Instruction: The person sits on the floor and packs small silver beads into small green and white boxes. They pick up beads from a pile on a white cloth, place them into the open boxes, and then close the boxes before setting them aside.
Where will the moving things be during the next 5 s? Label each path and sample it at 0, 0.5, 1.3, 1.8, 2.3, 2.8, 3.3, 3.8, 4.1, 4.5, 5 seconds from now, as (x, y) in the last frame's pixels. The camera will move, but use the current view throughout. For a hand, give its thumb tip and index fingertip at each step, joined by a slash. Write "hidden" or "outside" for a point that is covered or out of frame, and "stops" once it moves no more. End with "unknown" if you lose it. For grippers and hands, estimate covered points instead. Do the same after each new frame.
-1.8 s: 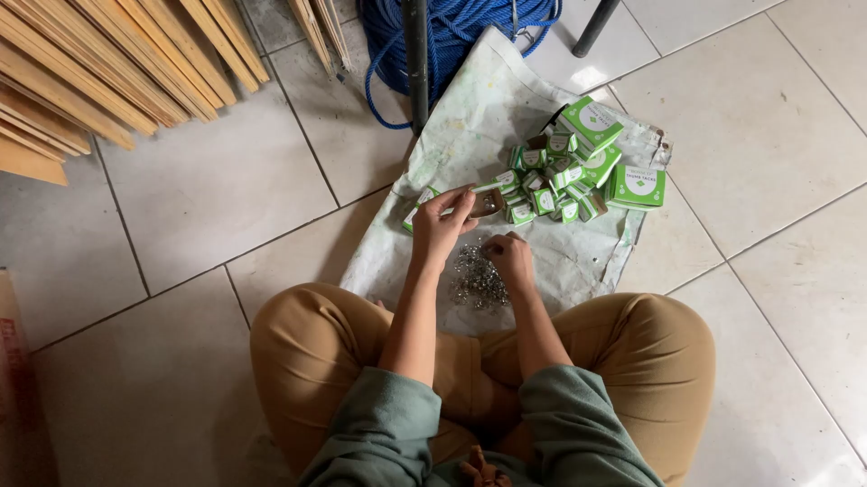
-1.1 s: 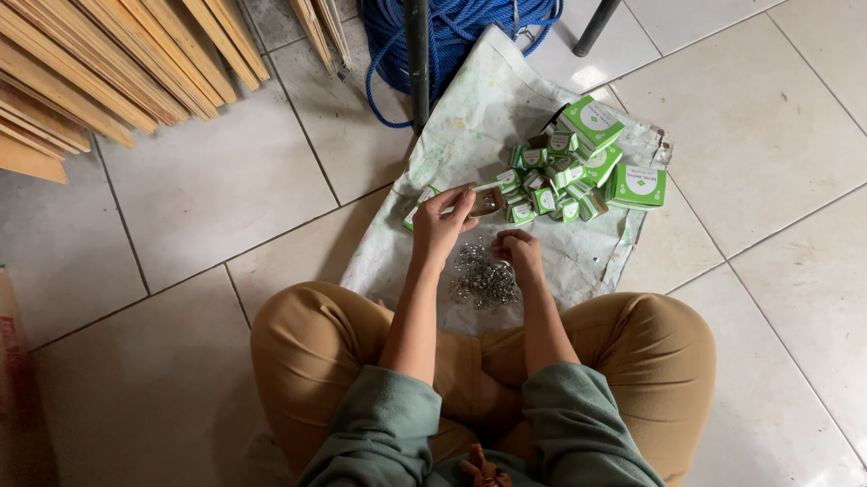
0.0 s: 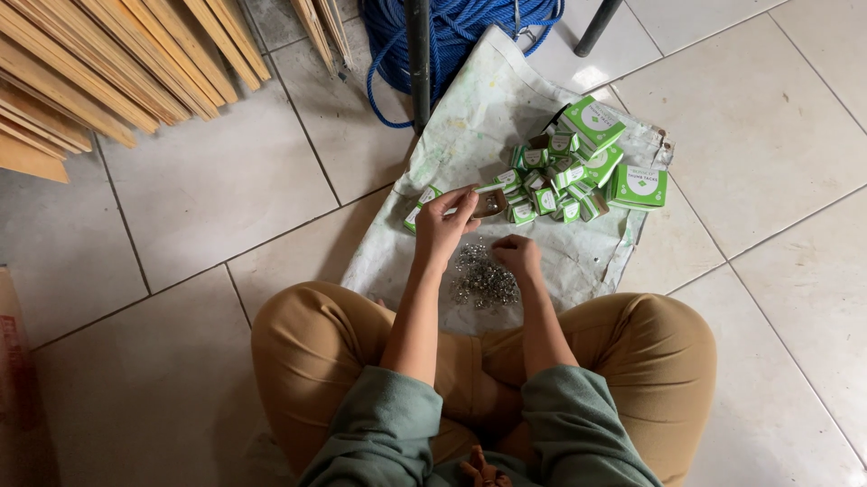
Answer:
small green and white box: (488, 203) (488, 203) (488, 203) (486, 204) (482, 206) (479, 215) (487, 226) (477, 195) (482, 194) stops
left hand: (478, 193)/(472, 184) (477, 193)/(473, 184) (478, 191)/(475, 184) (477, 194)/(473, 185) (473, 195)/(469, 188) (468, 206)/(465, 204) (486, 208)/(481, 212) (465, 187)/(461, 184) (470, 185)/(466, 180) stops
right hand: (497, 251)/(494, 244) (492, 250)/(493, 245) (483, 251)/(483, 243) (496, 239)/(496, 240) (507, 232)/(504, 233) (538, 199)/(520, 201) (522, 197)/(506, 193) (492, 236)/(485, 226) (480, 239)/(479, 234) (499, 233)/(496, 225) (477, 253)/(480, 243)

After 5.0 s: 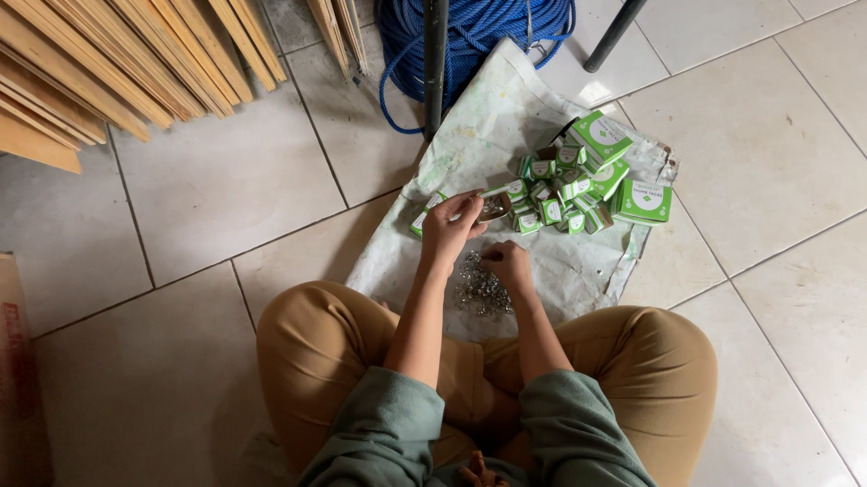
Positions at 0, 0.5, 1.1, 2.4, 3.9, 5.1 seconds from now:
right hand: (481, 261)/(484, 252) (484, 268)/(482, 257) (496, 250)/(496, 247) (509, 246)/(506, 242) (504, 247)/(503, 247) (490, 258)/(490, 256)

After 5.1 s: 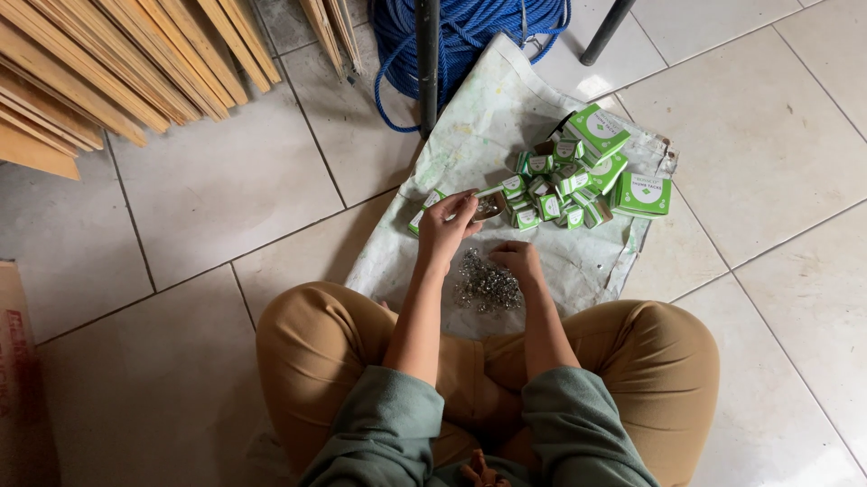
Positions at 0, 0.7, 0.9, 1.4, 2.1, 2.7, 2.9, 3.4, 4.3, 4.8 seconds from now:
small green and white box: (486, 206) (490, 225) (496, 236) (498, 243) (473, 195) (481, 197) (482, 198) (481, 197) (477, 199) (484, 218)
left hand: (476, 197)/(473, 188) (481, 220)/(478, 216) (489, 224)/(485, 226) (504, 223)/(492, 230) (454, 191)/(457, 191) (466, 188)/(466, 189) (467, 188)/(466, 187) (466, 189)/(465, 186) (461, 190)/(461, 188) (473, 204)/(472, 206)
right hand: (491, 256)/(490, 253) (508, 230)/(510, 226) (505, 230)/(504, 226) (505, 236)/(492, 228) (487, 247)/(482, 240) (487, 246)/(486, 238) (487, 249)/(483, 237) (485, 253)/(486, 247) (488, 250)/(489, 243) (514, 211)/(516, 209)

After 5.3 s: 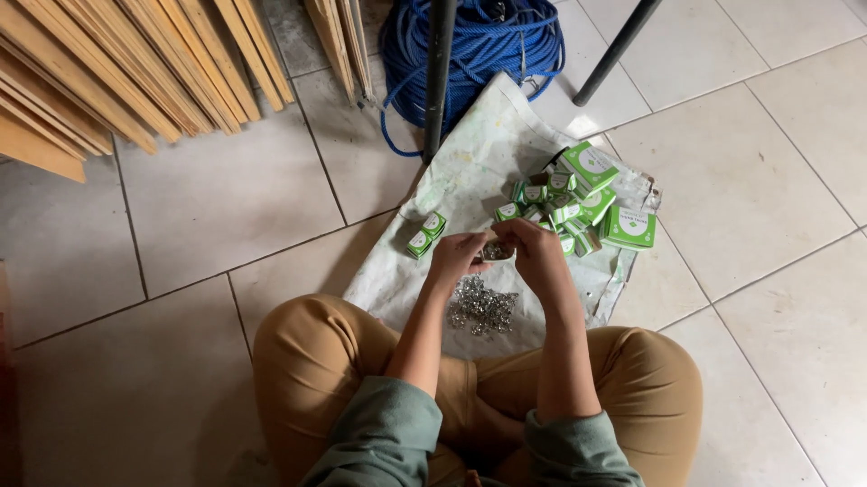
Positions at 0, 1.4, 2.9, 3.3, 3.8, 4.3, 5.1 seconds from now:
small green and white box: (496, 249) (547, 241) (562, 238) (561, 234) (561, 236) (500, 221) (427, 244)
left hand: (488, 234)/(485, 236) (511, 236)/(515, 221) (523, 251)/(522, 234) (529, 261)/(526, 237) (531, 261)/(527, 247) (482, 238)/(484, 225) (396, 276)/(393, 264)
right hand: (517, 234)/(492, 231) (539, 243)/(534, 233) (551, 240)/(548, 238) (534, 255)/(543, 243) (522, 259)/(532, 245) (498, 234)/(498, 229) (505, 239)/(507, 223)

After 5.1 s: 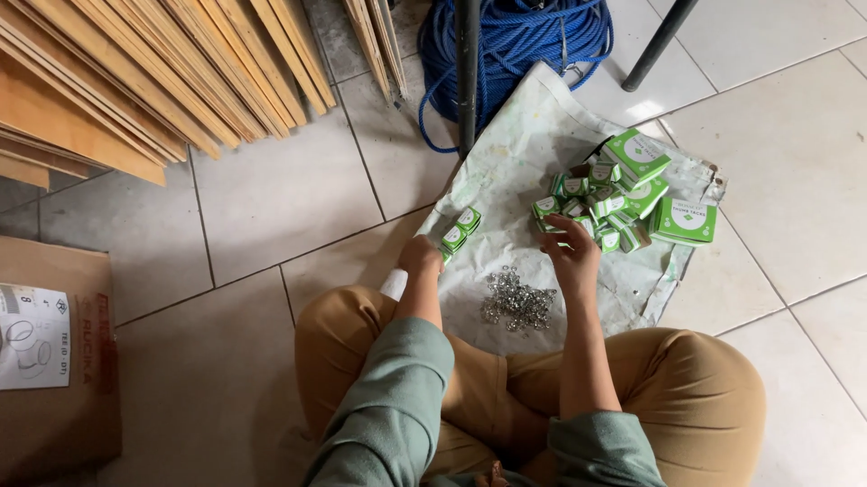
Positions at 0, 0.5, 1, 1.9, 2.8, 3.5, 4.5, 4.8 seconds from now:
small green and white box: (465, 241) (447, 248) (446, 248) (442, 257) stops
small green and white box: (583, 225) (583, 225) (583, 225) (577, 223) (562, 249) (551, 238) (514, 211) (518, 214)
left hand: (437, 273)/(435, 261) (442, 255)/(440, 256) (441, 251)/(439, 250) (566, 245)/(549, 211) (557, 268)/(567, 221) (532, 243)/(545, 210) (497, 225)/(500, 194) (501, 228)/(504, 196)
right hand: (545, 236)/(547, 220) (543, 240)/(544, 224) (594, 250)/(599, 236) (568, 230)/(580, 226) (583, 221)/(582, 226) (577, 244)/(589, 211) (509, 307)/(513, 280) (526, 280)/(525, 276)

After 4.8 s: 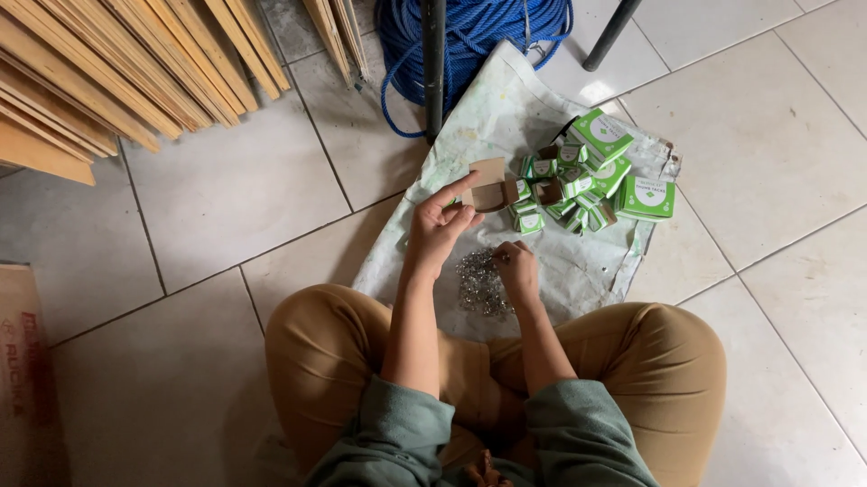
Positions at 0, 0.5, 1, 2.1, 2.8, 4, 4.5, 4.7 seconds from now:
small green and white box: (489, 192) (492, 192) (493, 192) (494, 195) (493, 195) (505, 236) (490, 208) (489, 203)
left hand: (473, 208)/(474, 174) (473, 206)/(479, 172) (475, 207)/(481, 173) (477, 209)/(483, 177) (478, 209)/(484, 177) (490, 232)/(500, 214) (474, 221)/(480, 188) (470, 220)/(475, 188)
right hand: (496, 259)/(495, 255) (483, 277)/(485, 256) (504, 251)/(500, 244) (512, 244)/(507, 242) (505, 250)/(499, 241) (523, 228)/(510, 217) (539, 241)/(535, 226) (512, 258)/(518, 250)

